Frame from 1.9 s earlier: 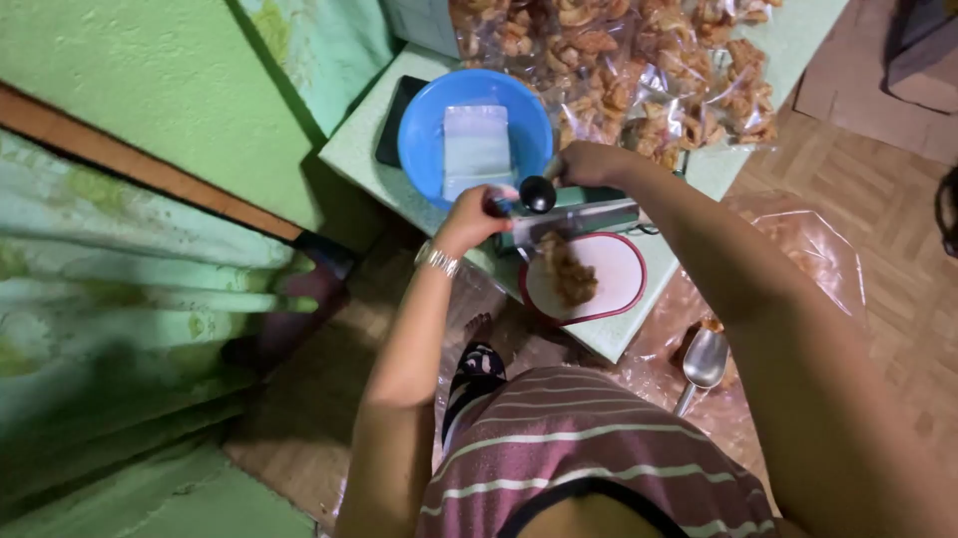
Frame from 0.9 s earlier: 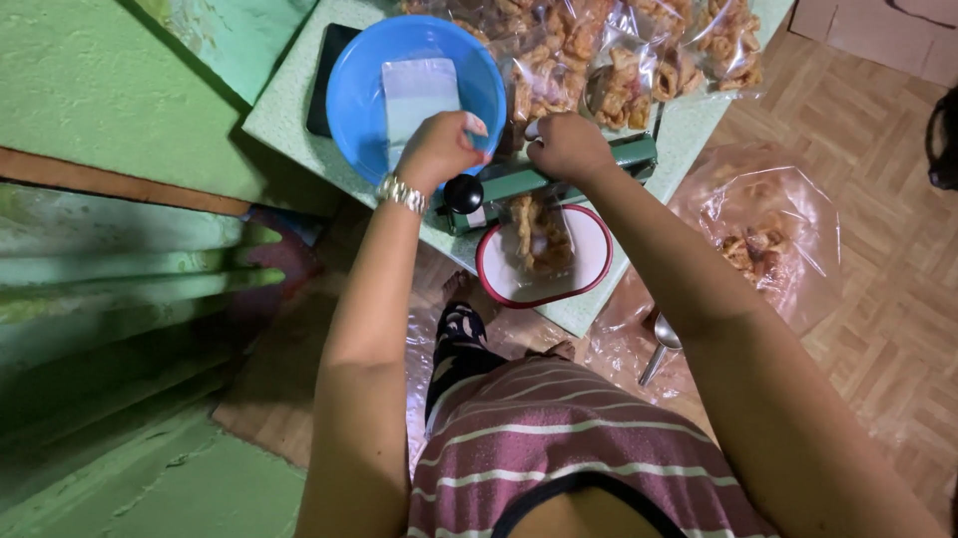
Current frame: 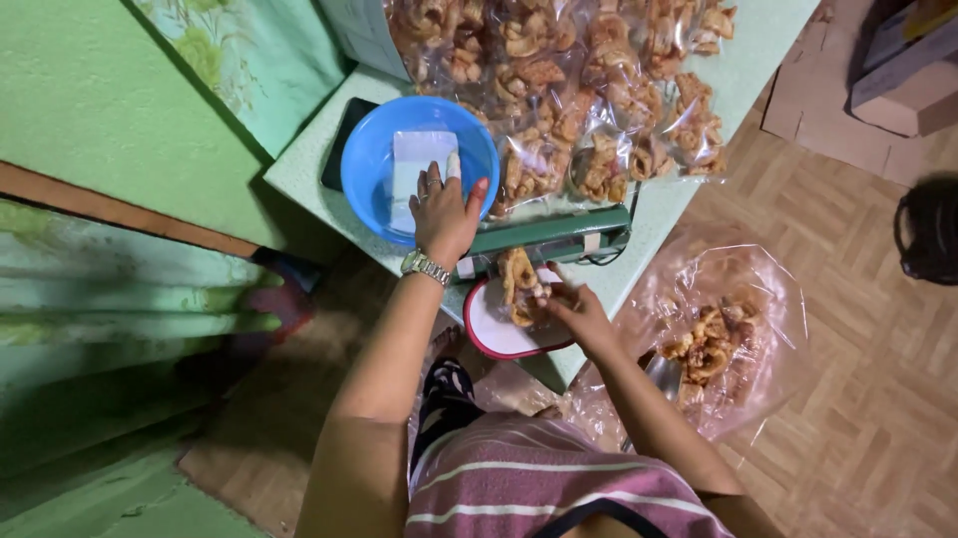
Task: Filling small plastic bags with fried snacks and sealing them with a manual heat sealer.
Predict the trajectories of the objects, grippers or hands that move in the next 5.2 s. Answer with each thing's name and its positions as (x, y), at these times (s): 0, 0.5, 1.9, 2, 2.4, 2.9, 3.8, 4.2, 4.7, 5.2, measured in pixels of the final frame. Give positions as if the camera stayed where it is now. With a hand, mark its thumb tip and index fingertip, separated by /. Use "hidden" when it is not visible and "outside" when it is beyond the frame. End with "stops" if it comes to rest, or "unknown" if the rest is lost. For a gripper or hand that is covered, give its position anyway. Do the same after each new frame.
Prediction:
small clear snack bag: (521, 287) (520, 290) (719, 164) (768, 59) outside hidden hidden hidden hidden hidden
small clear snack bag: (421, 167) (421, 167) (421, 167) (421, 167) (421, 167) (431, 169) (622, 337) (575, 327) (584, 330) (595, 344)
metal scoop: (662, 378) (662, 378) (662, 378) (662, 378) (662, 378) (662, 378) (662, 378) (651, 383) (676, 393) (679, 407)
left hand: (488, 178)/(461, 196) (489, 181)/(456, 170) (432, 217)/(419, 220) (431, 217)/(419, 218) (444, 233)/(432, 239) (429, 159)/(421, 125) (651, 341)/(660, 330) (605, 325)/(613, 311) (607, 321)/(591, 322) (630, 348)/(606, 348)
right hand: (522, 304)/(544, 297) (521, 316)/(523, 280) (723, 169)/(755, 162) (777, 67)/(827, 71) (701, 163)/(725, 143) (692, 308)/(710, 277) (714, 354)/(726, 334) (639, 423)/(646, 421) (679, 436)/(685, 434) (685, 446)/(695, 444)

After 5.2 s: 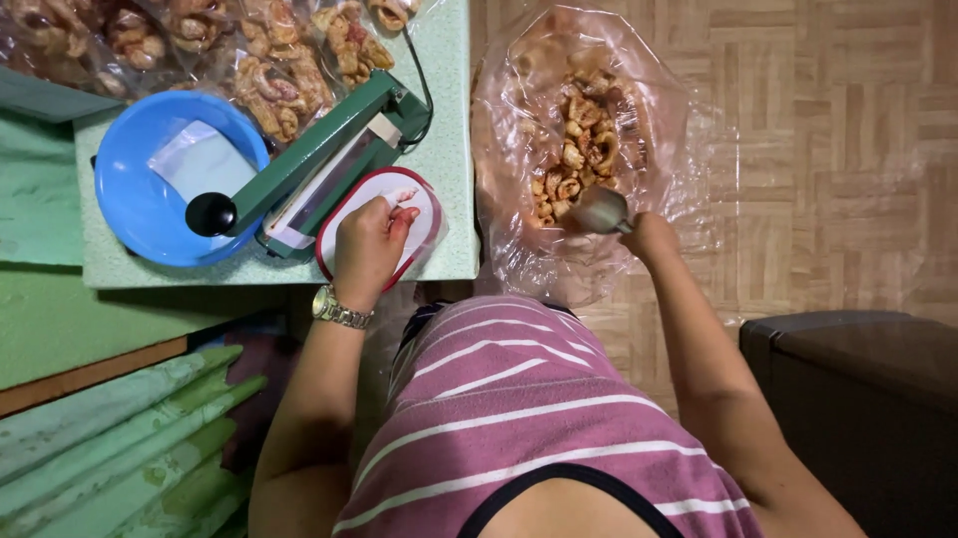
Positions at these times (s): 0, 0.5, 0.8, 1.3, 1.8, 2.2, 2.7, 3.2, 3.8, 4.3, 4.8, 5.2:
small clear snack bag: (418, 223) (418, 233) (425, 235) (483, 165) (536, 146) (547, 156) (521, 172) (508, 273) (497, 225) (539, 187) (597, 209) (609, 217)
metal scoop: (602, 211) (595, 179) (595, 150) (593, 156) (600, 169) (594, 174) (582, 185) (585, 183) (575, 170) (626, 164) (616, 123) (613, 125)
left hand: (424, 208)/(403, 224) (411, 225)/(409, 233) (415, 221)/(411, 221) (467, 162)/(471, 148) (533, 150)/(528, 130) (543, 154)/(532, 150) (511, 173)/(516, 170) (493, 285)/(499, 276) (489, 215)/(495, 200) (524, 177)/(528, 163) (593, 203)/(593, 196) (610, 217)/(599, 220)
right hand: (619, 242)/(631, 233) (585, 213)/(595, 218) (589, 191)/(601, 195) (586, 200)/(604, 188) (609, 217)/(621, 199) (599, 215)/(604, 215) (591, 225)/(599, 220) (593, 214)/(606, 217) (582, 214)/(591, 203) (625, 216)/(636, 201) (612, 184)/(636, 169) (626, 189)/(639, 181)

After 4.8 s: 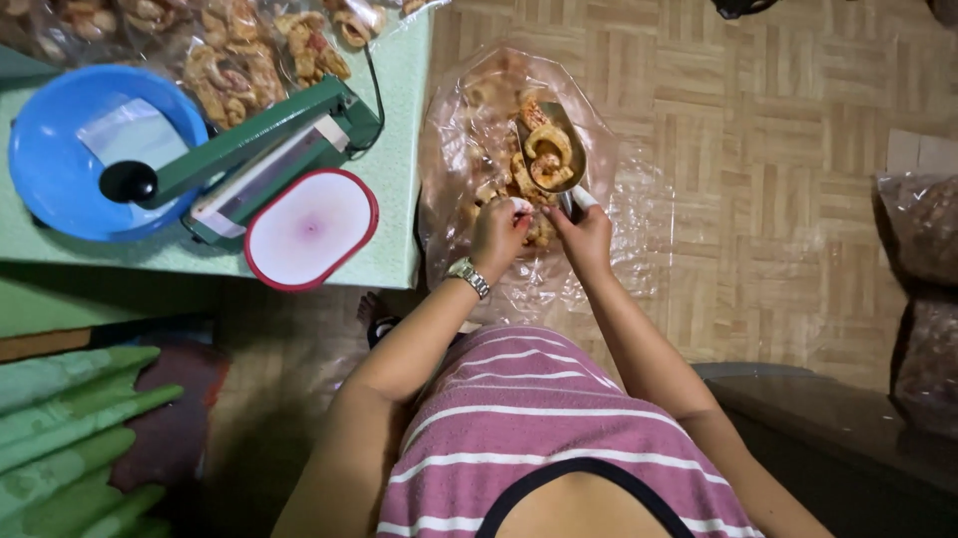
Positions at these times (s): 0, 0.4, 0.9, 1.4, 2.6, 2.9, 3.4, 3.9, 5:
small clear snack bag: (533, 232) (544, 241) (545, 239) (546, 232) (542, 227) (528, 207) (543, 205) (542, 211) (535, 206)
metal scoop: (552, 152) (551, 155) (551, 155) (547, 157) (554, 158) (584, 202) (592, 212) (579, 212) (570, 203)
left hand: (529, 224)/(529, 218) (542, 237)/(531, 239) (546, 235)/(543, 232) (553, 236)/(545, 218) (528, 245)/(522, 239) (525, 216)/(518, 206) (535, 223)/(532, 211) (530, 223)/(532, 212) (526, 218)/(523, 203)
right hand: (544, 205)/(567, 196) (557, 214)/(570, 208) (561, 215)/(568, 224) (557, 216)/(567, 216) (561, 219)/(571, 210) (616, 246)/(622, 221) (626, 250)/(636, 238) (616, 242)/(639, 239) (604, 220)/(614, 206)

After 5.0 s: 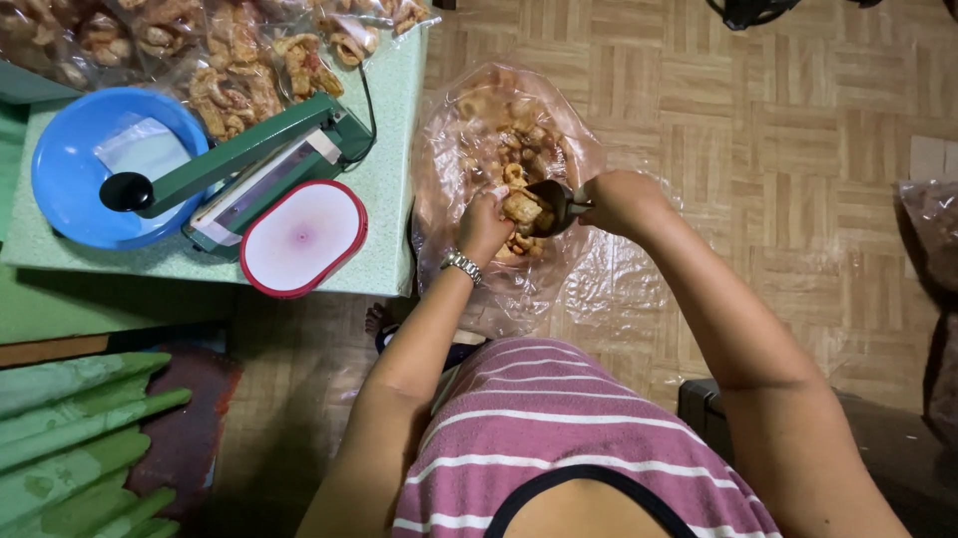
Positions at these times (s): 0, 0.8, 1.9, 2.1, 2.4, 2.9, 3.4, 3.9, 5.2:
small clear snack bag: (516, 212) (522, 217) (517, 229) (526, 236) (520, 256) (481, 263) (446, 256) (430, 256) (489, 234)
metal scoop: (546, 208) (539, 213) (549, 141) (533, 143) (534, 153) (565, 152) (529, 246) (523, 231) (564, 210)
left hand: (507, 224)/(505, 210) (514, 222)/(513, 203) (505, 213)/(519, 195) (520, 217)/(537, 191) (481, 213)/(494, 212) (470, 245)/(487, 231) (407, 244)/(417, 256) (401, 252)/(407, 257) (448, 238)/(459, 230)
right hand: (579, 224)/(591, 211) (558, 210)/(560, 203) (561, 218)/(577, 179) (544, 222)/(562, 179) (551, 239)/(559, 191) (583, 222)/(583, 185) (559, 267)/(561, 263) (538, 259)/(548, 256) (643, 212)/(664, 209)

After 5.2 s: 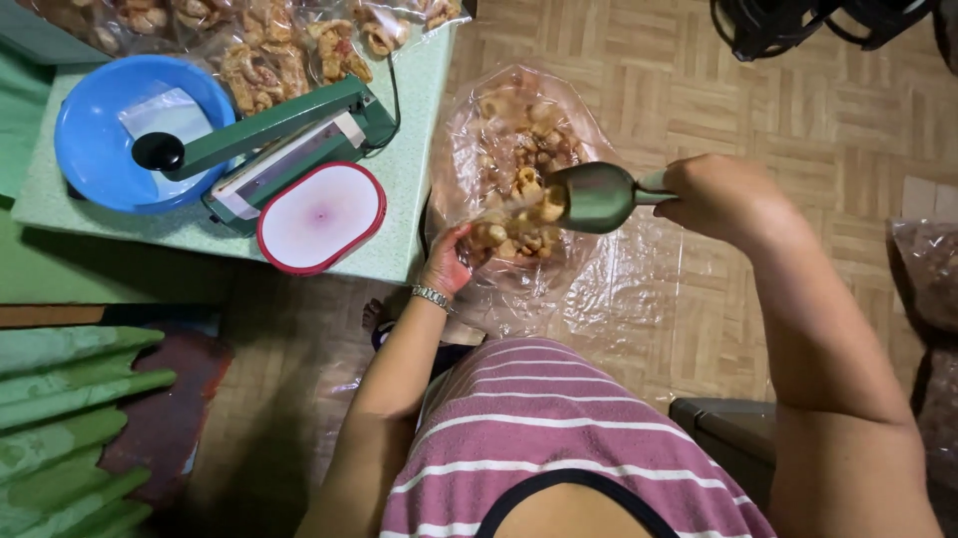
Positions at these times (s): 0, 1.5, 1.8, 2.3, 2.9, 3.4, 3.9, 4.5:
small clear snack bag: (507, 226) (460, 215) (461, 194) (340, 165) (307, 185) (264, 161) (268, 178) (263, 177)
metal scoop: (594, 197) (522, 204) (484, 203) (335, 198) stops
left hand: (468, 225)/(478, 220) (423, 213)/(432, 219) (425, 224)/(435, 223) (308, 146)/(335, 137) (334, 225)/(306, 189) (305, 188)/(250, 135) (265, 166)/(239, 147) (256, 162)/(246, 152)
right hand: (666, 208)/(685, 207) (530, 239)/(533, 232) (458, 226)/(500, 161) (335, 207)/(342, 113) (323, 215)/(315, 160) (275, 210)/(267, 145) (286, 175)/(278, 139) (276, 164)/(263, 123)

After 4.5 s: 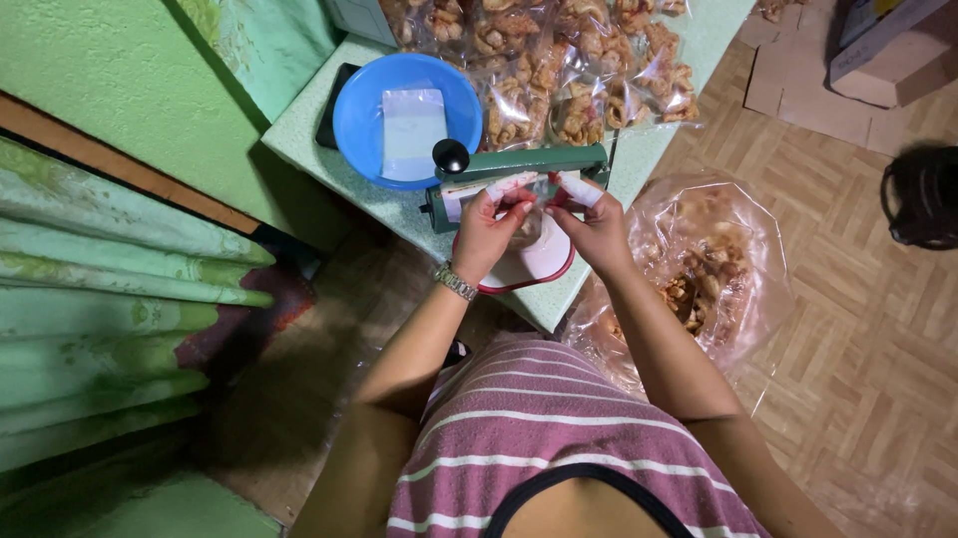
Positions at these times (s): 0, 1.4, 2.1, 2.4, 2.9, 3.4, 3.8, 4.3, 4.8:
small clear snack bag: (530, 218) (482, 224) (517, 225) (512, 222) (509, 222) (508, 214) (511, 214) (508, 226) (496, 220)
green heat sealer with black-knobbed lever: (515, 181) (515, 181) (519, 183) (516, 182) (512, 165) (515, 158) (517, 169) (512, 180) (512, 180)
left hand: (532, 205)/(530, 195) (440, 193)/(428, 166) (472, 175)/(483, 158) (462, 168)/(465, 153) (456, 92)/(440, 117) (456, 85)/(442, 111) (461, 98)/(437, 100) (435, 81)/(423, 57) (510, 226)/(491, 218)
right hand: (544, 212)/(556, 178) (478, 153)/(483, 155) (508, 154)/(515, 155) (497, 148)/(514, 155) (497, 145)/(510, 152) (499, 140)/(511, 149) (504, 141)/(516, 146) (534, 115)/(535, 108) (507, 230)/(521, 200)

